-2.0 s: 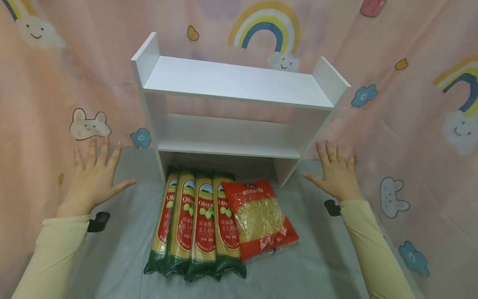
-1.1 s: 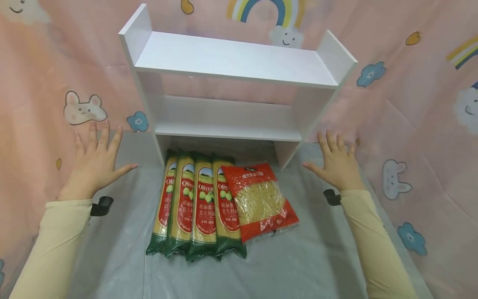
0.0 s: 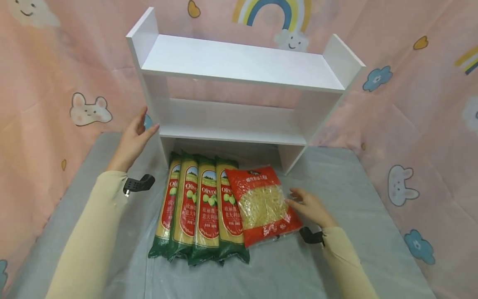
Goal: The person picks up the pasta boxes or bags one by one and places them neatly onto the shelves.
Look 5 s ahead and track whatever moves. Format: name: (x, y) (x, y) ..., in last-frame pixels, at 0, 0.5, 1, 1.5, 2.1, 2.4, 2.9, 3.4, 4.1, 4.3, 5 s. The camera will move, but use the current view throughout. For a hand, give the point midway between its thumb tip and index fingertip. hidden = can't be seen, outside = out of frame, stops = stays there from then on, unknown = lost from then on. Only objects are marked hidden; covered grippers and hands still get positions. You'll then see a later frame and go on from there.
red bag of fusilli pasta: (263, 205) (263, 205) (262, 207) (262, 208) (262, 210) (263, 211) (267, 209) (267, 207) (268, 191) (268, 188) (263, 188)
left hand: (160, 116) (171, 111) (169, 117) (169, 119) (168, 123) stops
right hand: (294, 194) (287, 200) (280, 204) (280, 205) (278, 207) (278, 208) (279, 204) (282, 200) (285, 182) (285, 181) (281, 181)

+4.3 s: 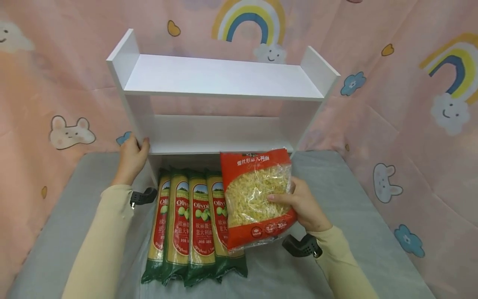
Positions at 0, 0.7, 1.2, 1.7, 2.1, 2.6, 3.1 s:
red bag of fusilli pasta: (258, 197) (253, 197) (254, 188) (246, 179) (247, 157) (246, 148) (232, 128)
left hand: (154, 139) (154, 139) (155, 138) (155, 139) (155, 138) (146, 168) (146, 170)
right hand: (274, 188) (270, 189) (272, 178) (268, 173) (267, 143) (265, 133) (251, 109)

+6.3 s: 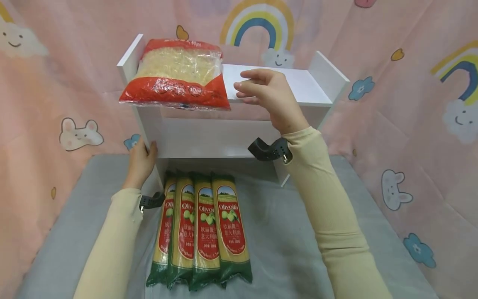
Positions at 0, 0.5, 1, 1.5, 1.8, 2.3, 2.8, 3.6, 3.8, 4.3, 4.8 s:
right hand: (245, 81) (264, 121) (264, 158) (261, 182) (262, 191) (255, 212) (252, 220) (248, 233) (247, 234) (247, 231) (241, 232)

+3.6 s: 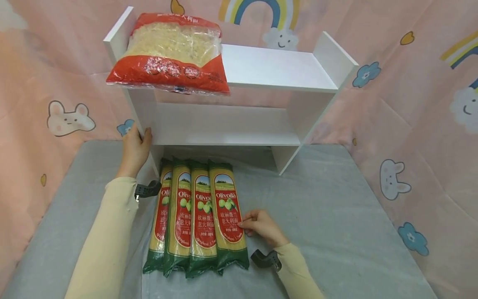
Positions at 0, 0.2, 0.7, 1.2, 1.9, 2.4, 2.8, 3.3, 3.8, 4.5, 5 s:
green Olivoilà spaghetti pack: (227, 214) (227, 214) (228, 213) (227, 214) (231, 215) (231, 217) (233, 216) (232, 215) (234, 217) stops

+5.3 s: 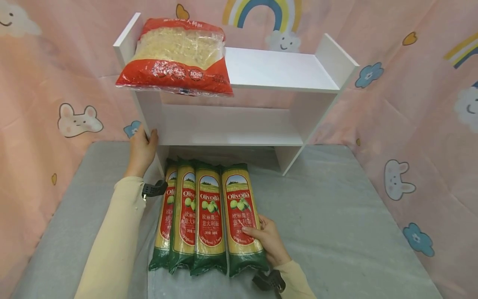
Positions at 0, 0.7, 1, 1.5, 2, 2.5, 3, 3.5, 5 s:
green Olivoilà spaghetti pack: (242, 218) (250, 220) (253, 216) (257, 215) (262, 213) (266, 209) (270, 205) (273, 199) (279, 178)
right hand: (250, 221) (259, 222) (263, 221) (268, 220) (272, 218) (278, 217) (285, 215) (288, 209) (296, 194)

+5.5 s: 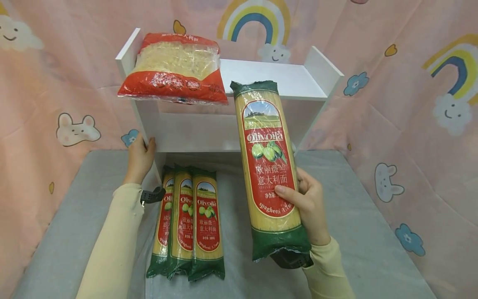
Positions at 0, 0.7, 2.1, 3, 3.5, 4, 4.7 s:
green Olivoilà spaghetti pack: (269, 166) (267, 147) (252, 93) (251, 88) stops
right hand: (283, 179) (281, 154) (271, 105) (273, 120) (272, 116) (277, 131) (262, 172)

